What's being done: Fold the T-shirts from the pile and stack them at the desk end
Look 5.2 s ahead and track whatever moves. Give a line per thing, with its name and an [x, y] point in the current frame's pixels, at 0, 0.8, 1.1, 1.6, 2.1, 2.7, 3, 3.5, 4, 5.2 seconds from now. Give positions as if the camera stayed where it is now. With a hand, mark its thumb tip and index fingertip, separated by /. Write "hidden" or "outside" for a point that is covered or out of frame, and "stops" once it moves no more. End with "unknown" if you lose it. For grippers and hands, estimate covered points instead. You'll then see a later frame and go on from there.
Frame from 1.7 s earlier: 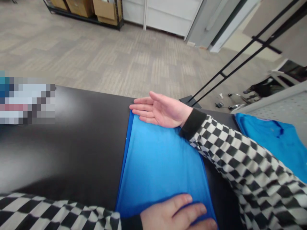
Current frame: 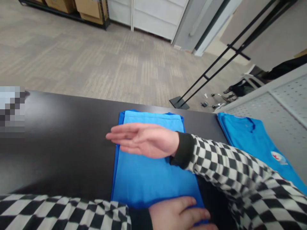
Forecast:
blue Yantai Marathon T-shirt: [154, 171] [155, 164] [155, 155] [161, 194] [158, 207] hidden hidden outside [140, 194] [143, 177]
left hand: outside outside outside outside/[136, 218] outside unknown
right hand: [131, 142]/[113, 131] [157, 85]/[143, 84] [227, 97]/[216, 90] [211, 223]/[197, 192] outside unknown

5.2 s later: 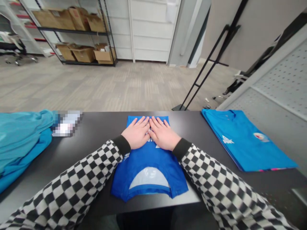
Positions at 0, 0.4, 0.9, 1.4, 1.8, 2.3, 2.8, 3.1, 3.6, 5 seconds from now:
blue Yantai Marathon T-shirt: [149, 157] [149, 154] [149, 150] [114, 149] [109, 165] [130, 150] [149, 146] [146, 151] [145, 159] [297, 125]
left hand: [150, 132]/[153, 121] [142, 124]/[138, 114] [142, 132]/[145, 122] [96, 159]/[87, 154] [115, 170]/[124, 148] [148, 149]/[139, 133] [153, 140]/[143, 125] [122, 190]/[125, 165] [120, 205]/[127, 185] outside/[281, 61]
right hand: [149, 130]/[148, 118] [158, 124]/[161, 116] [178, 122]/[181, 114] [193, 142]/[190, 135] [190, 142]/[187, 136] [188, 142]/[185, 138] [189, 144]/[186, 140] [189, 145]/[184, 140] [164, 198]/[155, 180] outside

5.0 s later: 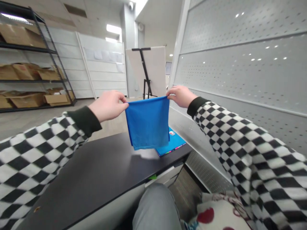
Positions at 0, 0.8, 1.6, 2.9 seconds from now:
blue Yantai Marathon T-shirt: [149, 123] [159, 124] [162, 135] [149, 139]
left hand: [129, 103]/[125, 106] [155, 129]/[155, 131] [162, 153]/[162, 156] outside
right hand: [165, 96]/[166, 97] [178, 117]/[178, 120] [187, 142]/[184, 143] [127, 165]/[129, 164]

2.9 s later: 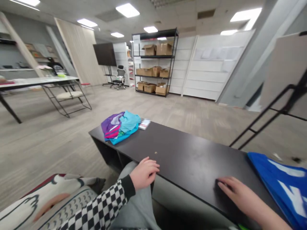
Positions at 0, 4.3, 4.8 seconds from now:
blue Yantai Marathon T-shirt: hidden [119, 102] [140, 78]
left hand: [154, 172]/[160, 171] [114, 94]/[114, 97] [136, 43]/[142, 42]
right hand: [221, 182]/[218, 181] [216, 178]/[215, 180] [214, 176]/[213, 177]

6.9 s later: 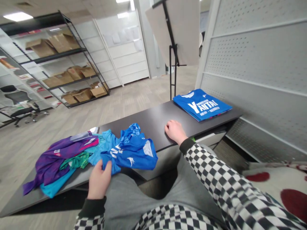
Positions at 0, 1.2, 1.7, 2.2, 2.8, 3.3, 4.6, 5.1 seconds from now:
blue Yantai Marathon T-shirt: hidden [135, 140] [134, 142] [133, 141] [134, 142] [132, 143] [131, 144] [129, 143]
purple T-shirt with pink stripes: [60, 157] [51, 160] [38, 170] stops
green patterned T-shirt: [78, 161] [87, 158] [66, 173] [63, 178] stops
right hand: [167, 125]/[167, 128] [162, 131]/[163, 133] [163, 130]/[163, 132] [166, 126]/[167, 129] [166, 131]/[169, 133] [165, 129]/[167, 132] [162, 136]/[157, 133] [161, 137]/[158, 132]

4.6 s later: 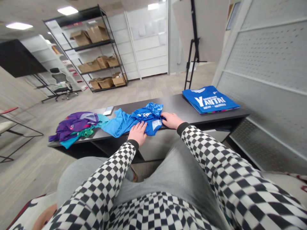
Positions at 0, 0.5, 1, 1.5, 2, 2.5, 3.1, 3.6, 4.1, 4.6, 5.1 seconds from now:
blue Yantai Marathon T-shirt: [136, 120] [135, 120] [135, 121] [134, 121] [132, 132] [149, 136] [144, 135] [145, 140] [149, 137] [145, 117] [149, 123]
left hand: [146, 133]/[147, 123] [145, 133]/[147, 123] [145, 134]/[148, 124] [137, 127]/[142, 126] [118, 114]/[123, 118] [133, 116]/[134, 122] [127, 130]/[126, 131] [118, 144]/[125, 143] [119, 127]/[122, 128] [117, 94]/[119, 95] [144, 118]/[141, 112]
right hand: [163, 119]/[159, 116] [162, 120]/[160, 117] [164, 120]/[160, 118] [164, 128]/[161, 126] [170, 123]/[172, 124] [157, 116]/[161, 120] [165, 131]/[167, 133] [167, 124]/[169, 129] [178, 124]/[181, 131] [163, 83]/[167, 86] [154, 113]/[158, 107]

